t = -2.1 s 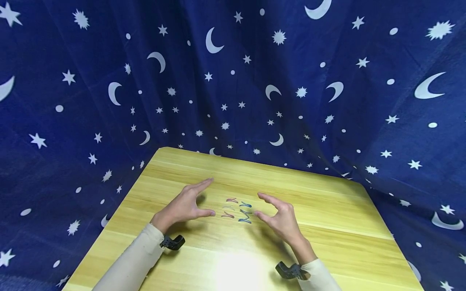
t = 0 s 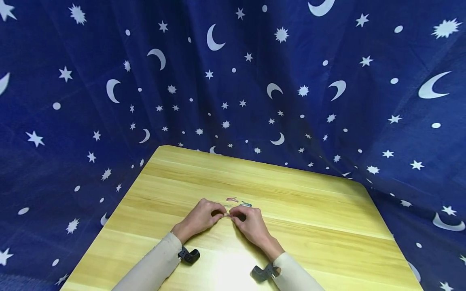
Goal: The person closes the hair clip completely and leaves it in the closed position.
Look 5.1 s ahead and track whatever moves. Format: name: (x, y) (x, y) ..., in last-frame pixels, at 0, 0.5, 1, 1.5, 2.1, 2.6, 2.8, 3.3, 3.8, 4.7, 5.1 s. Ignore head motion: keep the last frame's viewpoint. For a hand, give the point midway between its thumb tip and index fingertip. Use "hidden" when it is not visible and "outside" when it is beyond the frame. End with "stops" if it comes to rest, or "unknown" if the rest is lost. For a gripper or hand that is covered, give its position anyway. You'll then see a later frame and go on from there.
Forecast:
pink snap hair clip: (227, 215) (228, 216) (230, 216) (230, 215) (230, 215) (230, 215) (230, 215) (231, 217) (227, 219) (217, 227) (217, 232)
left hand: (230, 217) (231, 216) (234, 218) (234, 216) (233, 217) (233, 218) (233, 217) (233, 217) (229, 218) (221, 227) (221, 232)
right hand: (235, 218) (238, 218) (240, 217) (239, 218) (238, 218) (238, 219) (238, 219) (238, 220) (235, 221) (224, 232) (223, 235)

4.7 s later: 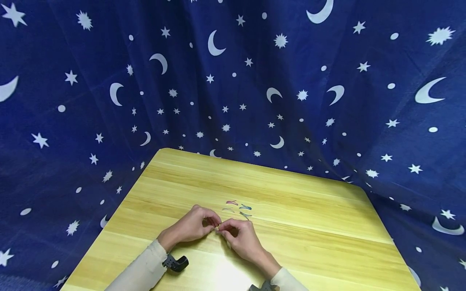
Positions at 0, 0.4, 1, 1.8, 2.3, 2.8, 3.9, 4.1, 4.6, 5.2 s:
left hand: (221, 230) (221, 234) (220, 230) (233, 218) (240, 218) (247, 221) (250, 225) (249, 225) (249, 222) (250, 221)
right hand: (223, 234) (222, 238) (225, 236) (250, 222) (257, 222) (258, 225) (252, 225) stops

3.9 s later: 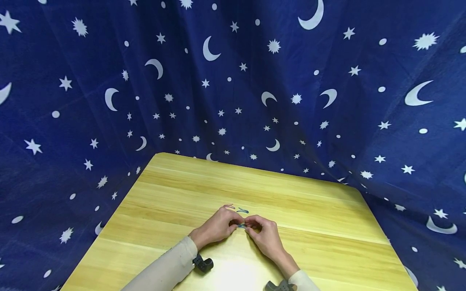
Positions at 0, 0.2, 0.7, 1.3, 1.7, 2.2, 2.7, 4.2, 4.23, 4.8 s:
bright blue snap hair clip: (242, 226) (242, 226) (241, 226) (242, 225) (241, 225) (241, 225) (240, 225) (239, 230) (239, 230) (237, 237)
left hand: (247, 228) (246, 228) (246, 225) (247, 224) (246, 224) (245, 224) (244, 224) (243, 229) (242, 229) (240, 238)
right hand: (249, 228) (249, 228) (249, 228) (250, 227) (249, 227) (249, 228) (249, 228) (247, 233) (247, 233) (245, 241)

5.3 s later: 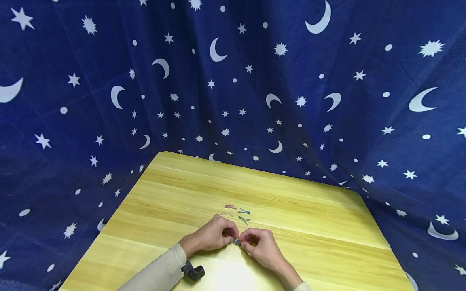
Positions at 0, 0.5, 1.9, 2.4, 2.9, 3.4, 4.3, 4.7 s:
left hand: (240, 244) (240, 245) (239, 233) (233, 222) (226, 213) (224, 210) (228, 212) (230, 214)
right hand: (244, 247) (244, 249) (247, 241) (249, 232) (248, 223) (245, 218) (237, 215) (236, 215)

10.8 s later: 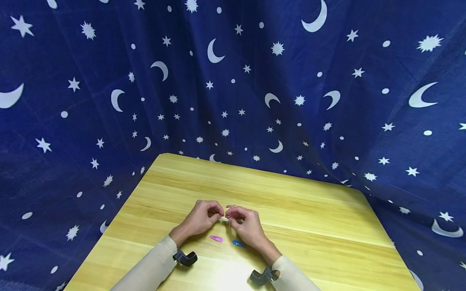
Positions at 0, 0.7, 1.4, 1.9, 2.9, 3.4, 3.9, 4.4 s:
white snap hair clip: (224, 219) (219, 221) (217, 223) (216, 224) (218, 225) hidden hidden hidden
left hand: (226, 219) (222, 220) (219, 221) (218, 223) (223, 217) (235, 214) (246, 216) (248, 218)
right hand: (232, 220) (226, 222) (224, 224) (224, 225) (232, 218) (254, 210) (256, 218) (253, 222)

